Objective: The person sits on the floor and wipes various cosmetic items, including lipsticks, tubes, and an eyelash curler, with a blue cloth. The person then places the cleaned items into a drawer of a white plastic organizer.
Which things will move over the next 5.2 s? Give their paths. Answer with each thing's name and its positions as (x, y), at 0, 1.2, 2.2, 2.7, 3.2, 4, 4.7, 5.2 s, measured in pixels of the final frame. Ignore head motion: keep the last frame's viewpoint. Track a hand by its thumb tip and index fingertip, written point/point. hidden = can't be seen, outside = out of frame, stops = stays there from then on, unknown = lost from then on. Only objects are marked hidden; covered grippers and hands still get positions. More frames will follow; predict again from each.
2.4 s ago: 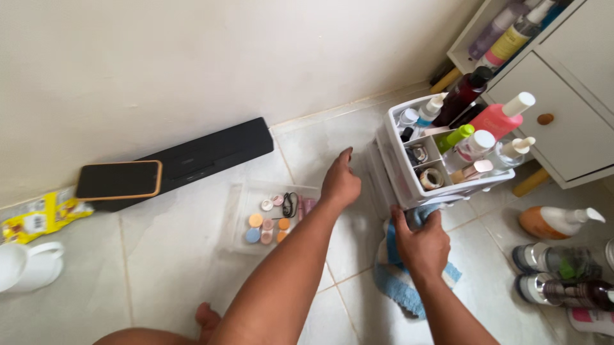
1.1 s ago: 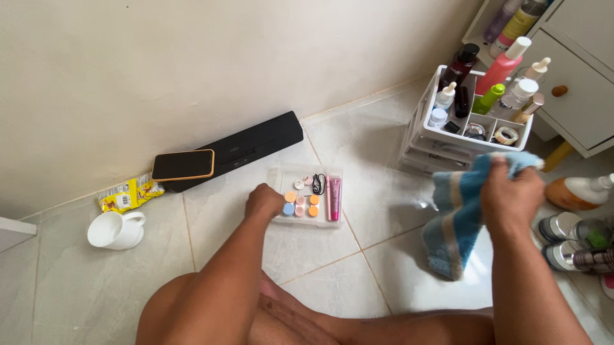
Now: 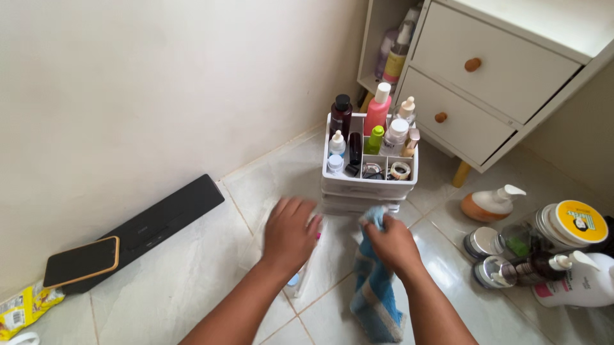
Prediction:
blue striped cloth: (376, 283) (393, 238) (389, 240) (387, 241) (385, 239) (386, 240) (382, 242) (379, 246)
clear plastic drawer: (293, 259) (303, 252) (303, 252) (303, 252) (303, 252) (303, 252) (303, 252) (291, 248)
black-capped makeup tube: (355, 149) hidden (358, 137) (358, 139) (357, 132) stops
left hand: (318, 220)/(314, 210) (359, 145)/(362, 139) (360, 138)/(362, 82) (354, 153)/(373, 88) (358, 126)/(353, 71) (356, 141)/(350, 119) (331, 160)/(333, 153) (273, 236)/(268, 238)
right hand: (367, 222)/(376, 224) (420, 192)/(424, 186) (416, 195)/(420, 191) (415, 197)/(418, 192) (412, 196)/(417, 191) (411, 197)/(417, 191) (405, 201)/(411, 196) (397, 221)/(410, 228)

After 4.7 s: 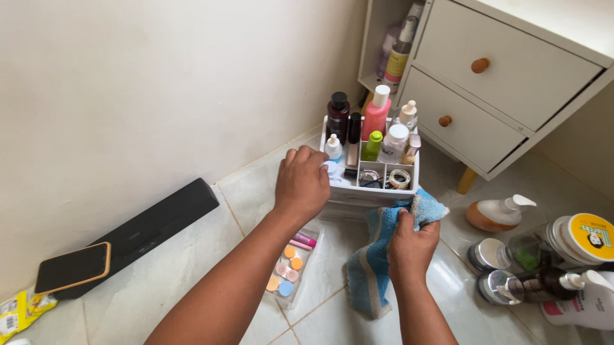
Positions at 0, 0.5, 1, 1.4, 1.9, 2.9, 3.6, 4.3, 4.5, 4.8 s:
blue striped cloth: (379, 254) (377, 257) (370, 266) (367, 268) (369, 267) (366, 269) (364, 270) (369, 272) (371, 270) (405, 268)
clear plastic drawer: (292, 264) (282, 258) (274, 264) (257, 285) (249, 255) (241, 254) (256, 260) (234, 286) stops
magenta cosmetic tube: (304, 239) (304, 239) (304, 239) (304, 239) (304, 239) (304, 239) (304, 239) (282, 238) (275, 238) (309, 237)
slim pink cosmetic pen: (300, 245) (300, 245) (300, 245) (300, 245) (300, 245) (300, 245) (300, 245) (304, 239) (306, 237) (308, 234)
left hand: (326, 167)/(328, 159) (265, 244)/(260, 245) (244, 279)/(261, 257) (234, 282)/(238, 269) (229, 268)/(222, 265) (247, 265)/(235, 263) (251, 232)/(261, 215) (294, 249)/(285, 239) (272, 261)/(266, 249) (306, 263)/(302, 247)
right hand: (405, 211)/(412, 205) (396, 231)/(410, 239) (382, 251)/(398, 255) (374, 250)/(390, 252) (377, 251)/(393, 253) (374, 250)/(390, 253) (366, 252)/(382, 253) (373, 245)/(388, 249) (377, 241)/(390, 243) (428, 226)/(438, 230)

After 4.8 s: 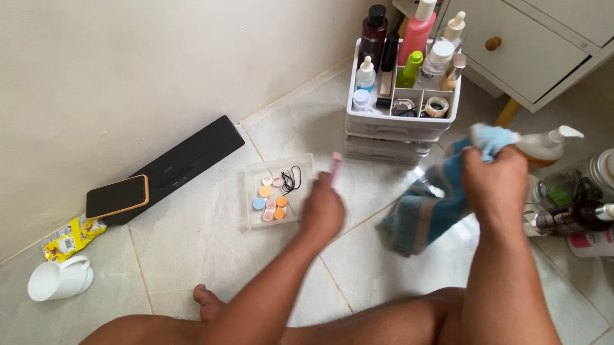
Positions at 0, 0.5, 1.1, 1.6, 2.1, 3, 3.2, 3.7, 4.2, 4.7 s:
blue striped cloth: (436, 196) (423, 207) (412, 201) (424, 200) (420, 201) (411, 202) stops
magenta cosmetic tube: (335, 171) (362, 180) (374, 189) stops
slim pink cosmetic pen: (334, 168) (351, 174) (353, 186) stops
blue and peach contact lens case: (262, 197) (262, 197) hidden hidden (343, 186) (343, 198) stops
white and pink contact lens case: (272, 181) (272, 181) (272, 181) (272, 181) (272, 181) (293, 170) (329, 170) (343, 185) stops
orange contact lens case: (280, 207) (280, 207) (280, 207) (280, 207) (280, 207) (280, 207) (280, 207) (280, 207) (280, 194) (281, 186)
left hand: (333, 193)/(328, 179) (369, 195)/(351, 182) (266, 195)/(265, 184) (272, 187)/(263, 171) (343, 189)/(340, 177) (296, 183)/(289, 171) (325, 176)/(327, 169) (331, 178)/(325, 166) (280, 217)/(266, 204) (282, 199)/(276, 180)
right hand: (466, 152)/(476, 158) (431, 166)/(447, 169) (412, 169)/(426, 170) (441, 161)/(452, 167) (426, 162)/(439, 166) (409, 165)/(420, 168) (408, 166)/(421, 170) (406, 169)/(420, 171) (404, 168)/(417, 170) (406, 164)/(418, 167)

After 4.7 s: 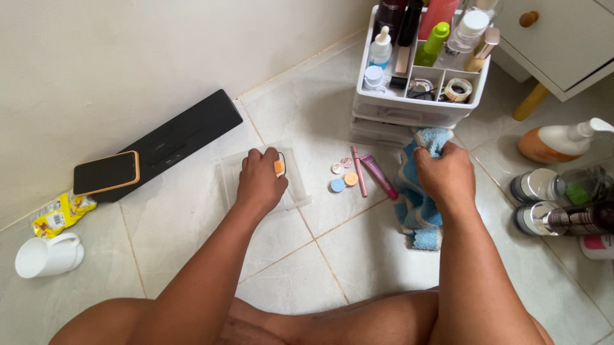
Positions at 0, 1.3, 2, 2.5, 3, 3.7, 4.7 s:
blue striped cloth: (418, 192) (426, 182) (411, 183) (427, 183) (421, 183) (429, 181) (267, 57)
clear plastic drawer: (264, 179) (265, 189) (292, 173) (293, 175) (293, 175) (286, 174) (186, 97)
orange contact lens case: (279, 167) (352, 158) (352, 158) (352, 158) (352, 158) (352, 158) hidden
black hair ties: (282, 161) (282, 161) (282, 161) (310, 158) (251, 132) (197, 109) (197, 109)
left hand: (282, 180)/(277, 159) (322, 193)/(315, 177) (324, 175)/(302, 162) (302, 165)/(302, 170) (213, 114)/(212, 118) (253, 161)/(244, 152) (144, 95)/(143, 52)
right hand: (419, 150)/(431, 154) (416, 149)/(423, 142) (414, 139)/(417, 139) (434, 137)/(435, 137) (424, 137)/(425, 141) (464, 131)/(459, 129) (244, 71)/(257, 61)

